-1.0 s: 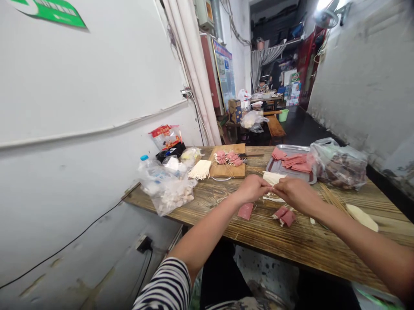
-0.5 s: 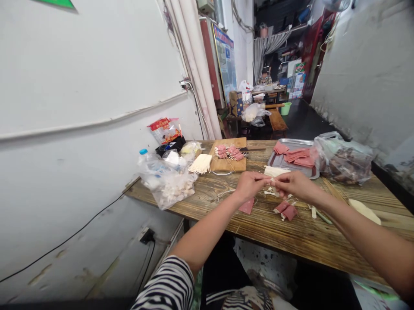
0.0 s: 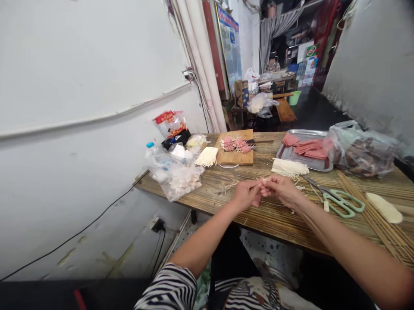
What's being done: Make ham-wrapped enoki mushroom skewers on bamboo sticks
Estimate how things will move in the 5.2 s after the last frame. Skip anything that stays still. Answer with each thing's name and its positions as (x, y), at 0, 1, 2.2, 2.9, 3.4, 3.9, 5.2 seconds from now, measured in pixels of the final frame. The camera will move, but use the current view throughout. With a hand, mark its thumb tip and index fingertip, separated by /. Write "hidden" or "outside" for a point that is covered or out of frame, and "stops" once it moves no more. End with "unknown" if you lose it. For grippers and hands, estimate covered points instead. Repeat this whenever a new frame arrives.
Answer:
small bunch of enoki mushrooms: (263, 182) (255, 197) (257, 201) hidden hidden hidden hidden
left hand: (261, 185)/(266, 182) (254, 200)/(257, 202) (255, 203)/(259, 205) (255, 202)/(256, 200) (253, 201)/(254, 202) (256, 205)/(255, 206) (257, 200)/(257, 201)

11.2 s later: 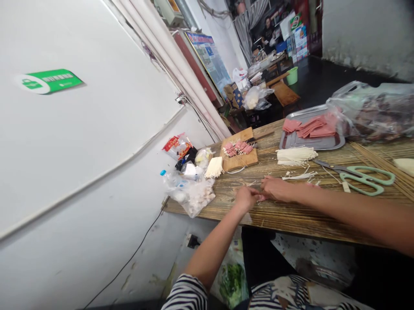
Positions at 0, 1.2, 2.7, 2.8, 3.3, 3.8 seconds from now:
ham slice for enoki roll: (260, 196) (263, 194) (280, 183) stops
group of ham-wrapped enoki rolls: (312, 186) (312, 186) (312, 198) (310, 197) (306, 195) (304, 195)
left hand: (260, 196)/(262, 195) (260, 193)/(263, 193) (283, 182)/(284, 189) stops

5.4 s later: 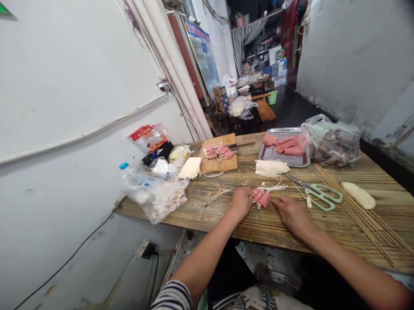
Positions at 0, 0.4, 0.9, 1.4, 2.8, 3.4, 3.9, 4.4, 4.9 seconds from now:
bamboo skewer: hidden hidden hidden (375, 213) (296, 229) (296, 227) (293, 226) (289, 222) (286, 218)
left hand: (256, 194)/(259, 197) (256, 195)/(258, 193) (264, 205)/(258, 195) stops
right hand: (276, 204)/(272, 208) (327, 205)/(323, 204) (378, 219)/(390, 233) (383, 224)/(381, 222) (323, 255)/(306, 237) (322, 251)/(305, 236) (319, 248)/(301, 234) (314, 242)/(296, 229) (312, 238)/(291, 226)

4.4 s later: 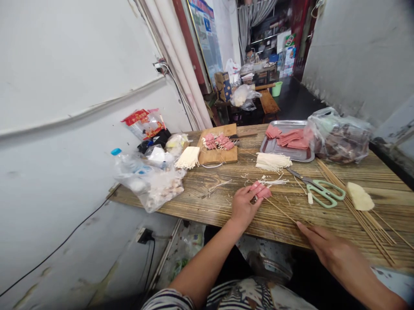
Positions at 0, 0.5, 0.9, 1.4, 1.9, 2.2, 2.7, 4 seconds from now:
bamboo skewer: (289, 217) (285, 213) (283, 210) (279, 208) (275, 204) (273, 202) (271, 201) hidden
left hand: (262, 197)/(264, 187) (262, 196)/(264, 187) (263, 196)/(265, 186) (262, 195)/(265, 185) (261, 195)/(263, 185) (261, 195)/(262, 185) (261, 195)/(263, 185) (215, 192)/(218, 186)
right hand: (313, 238)/(296, 224) (312, 234)/(290, 221) (308, 230)/(289, 219) (304, 227)/(285, 217) (300, 220)/(283, 212) (296, 216)/(279, 209) (292, 213)/(275, 206) unknown

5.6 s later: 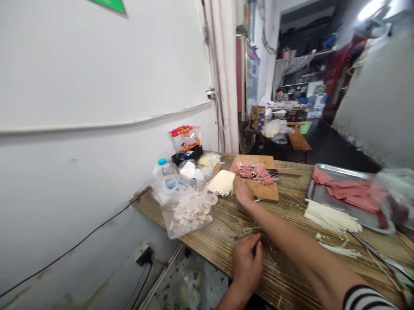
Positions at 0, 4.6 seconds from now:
right hand: (235, 183)/(234, 185) (312, 211)/(309, 212)

